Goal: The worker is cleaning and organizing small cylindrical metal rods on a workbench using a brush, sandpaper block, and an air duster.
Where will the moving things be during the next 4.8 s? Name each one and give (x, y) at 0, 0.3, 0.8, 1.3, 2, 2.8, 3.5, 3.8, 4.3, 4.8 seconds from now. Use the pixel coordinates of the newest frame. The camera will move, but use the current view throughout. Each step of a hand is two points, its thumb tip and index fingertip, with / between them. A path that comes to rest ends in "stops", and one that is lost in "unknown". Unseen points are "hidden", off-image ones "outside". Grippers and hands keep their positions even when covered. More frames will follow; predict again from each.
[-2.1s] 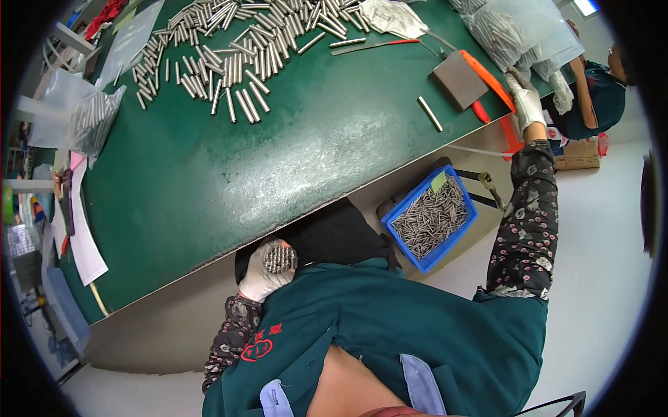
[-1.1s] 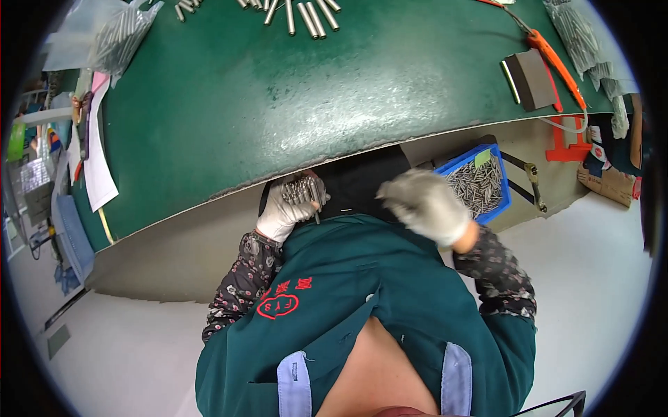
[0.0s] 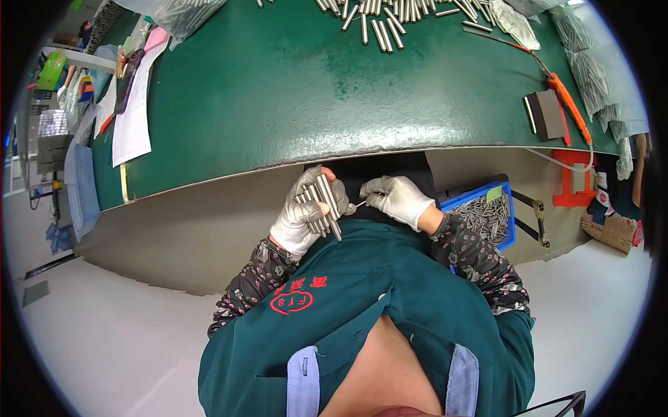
bundle of metal rods: (319, 206) (313, 202) (336, 79) (336, 78) (338, 73) (340, 71) (325, 62) (337, 71) (333, 82) (331, 85)
single metal rod: (360, 204) (389, 185) (362, 84) hidden hidden hidden hidden hidden hidden hidden
left hand: (325, 211)/(333, 172) (317, 210)/(331, 166) (364, 99)/(347, 58) (355, 100)/(344, 63) (360, 99)/(349, 47) (366, 96)/(350, 33) (355, 80)/(337, 36) (363, 89)/(346, 45) (359, 110)/(332, 43) (353, 117)/(321, 46)
right hand: (366, 200)/(357, 192) (399, 190)/(398, 176) (362, 90)/(366, 83) (363, 78)/(360, 67) (364, 85)/(365, 68) (371, 83)/(369, 75) (356, 99)/(363, 88) (366, 87)/(365, 68) (359, 94)/(356, 69) (312, 112)/(335, 61)

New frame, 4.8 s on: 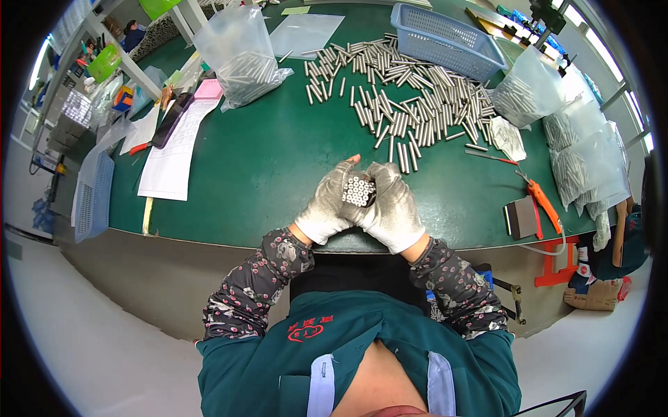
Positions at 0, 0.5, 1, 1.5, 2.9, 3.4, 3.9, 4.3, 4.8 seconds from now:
bundle of metal rods: (358, 191) (354, 201) (353, 202) (378, 183) (378, 179) (360, 159) (368, 172) (368, 187) (372, 187)
left hand: (369, 218)/(355, 155) (361, 223)/(361, 174) (364, 224)/(356, 172) (365, 223)/(348, 159) (411, 203)/(381, 152) (375, 167)/(361, 144) (388, 188)/(369, 151) (381, 209)/(376, 166) (388, 207)/(370, 135)
right hand: (342, 212)/(365, 173) (332, 218)/(348, 175) (340, 205)/(341, 184) (381, 157)/(379, 153) (398, 165)/(388, 160) (390, 147)/(375, 148) (393, 175)/(389, 171) (389, 183)/(387, 178) (391, 189)/(390, 180)

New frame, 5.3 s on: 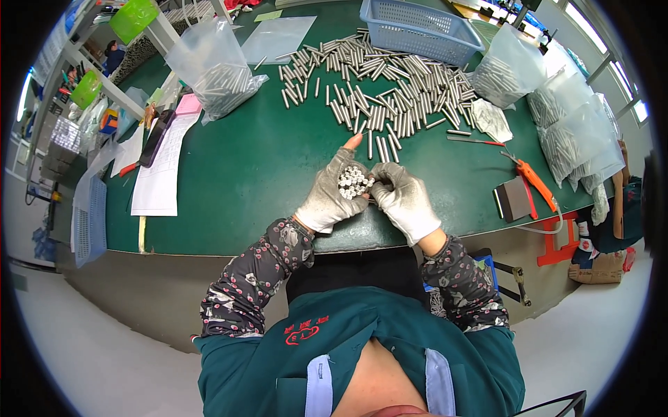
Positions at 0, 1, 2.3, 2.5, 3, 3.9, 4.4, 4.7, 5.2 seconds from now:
single metal rod: hidden hidden hidden hidden hidden hidden (377, 190) (411, 181) hidden
right hand: (376, 185)/(372, 175) (377, 181)/(378, 167) (368, 194)/(369, 179) (368, 193)/(368, 178) (365, 195)/(364, 182) (359, 195)/(366, 186) (364, 195)/(367, 186) (404, 183)/(403, 177) (366, 196)/(372, 186)

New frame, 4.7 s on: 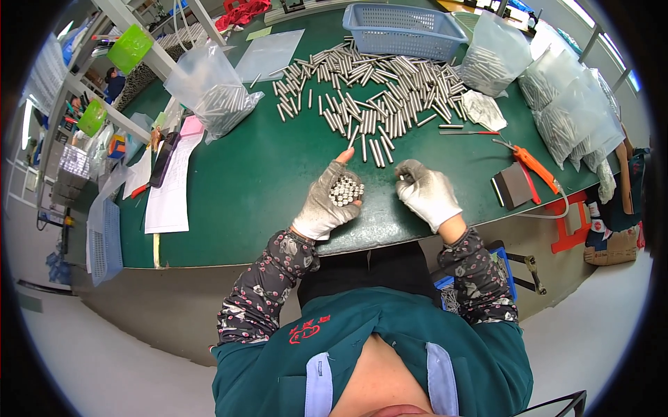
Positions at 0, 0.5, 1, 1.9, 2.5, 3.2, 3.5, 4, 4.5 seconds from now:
single metal rod: (402, 178) hidden hidden hidden (451, 191) stops
single metal rod: hidden hidden (362, 207) (422, 191) stops
left hand: (363, 210)/(348, 152) (359, 209)/(349, 152) (362, 208)/(352, 153) (365, 209)/(355, 155) (357, 216)/(329, 144) (363, 213)/(336, 144) (363, 214)/(338, 145) (365, 216)/(342, 149) (364, 215)/(345, 150)
right hand: (401, 182)/(400, 176) (364, 198)/(369, 187) (368, 188)/(366, 187) (368, 191)/(367, 185) (359, 206)/(358, 193) (363, 199)/(363, 189) (363, 198)/(363, 190) (363, 200)/(360, 192) (363, 194)/(362, 185)

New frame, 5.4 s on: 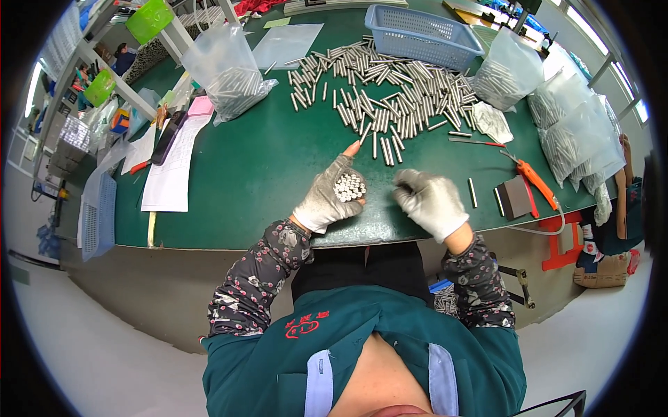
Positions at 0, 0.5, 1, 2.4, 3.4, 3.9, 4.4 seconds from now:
single metal rod: (398, 189) (440, 200) stops
single metal rod: hidden hidden hidden hidden (410, 183) (432, 202) (432, 202)
right hand: (400, 190)/(401, 184) (369, 194)/(367, 182) (363, 198)/(357, 190) (360, 198)/(352, 190) (414, 185)/(416, 182) (352, 193)/(357, 183) (360, 197)/(358, 191)

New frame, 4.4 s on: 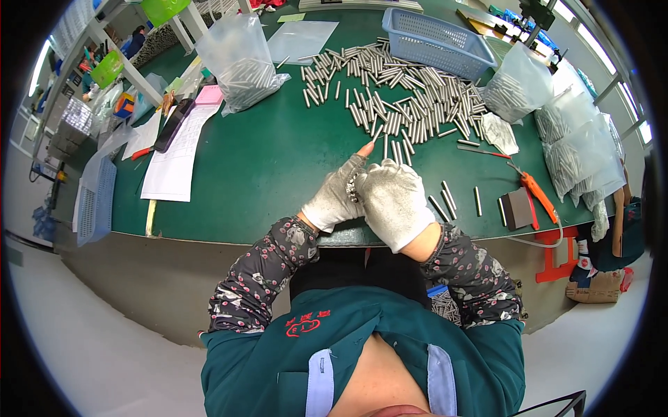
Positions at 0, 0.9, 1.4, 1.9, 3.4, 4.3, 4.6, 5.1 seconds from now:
single metal rod: hidden hidden hidden hidden hidden hidden (382, 182) (408, 178)
right hand: (368, 198)/(367, 192) (426, 196)/(428, 197) (404, 196)/(405, 190) (368, 202)/(367, 186) (370, 200)/(369, 184) (378, 198)/(375, 189) (403, 174)/(404, 169) (413, 200)/(408, 194)

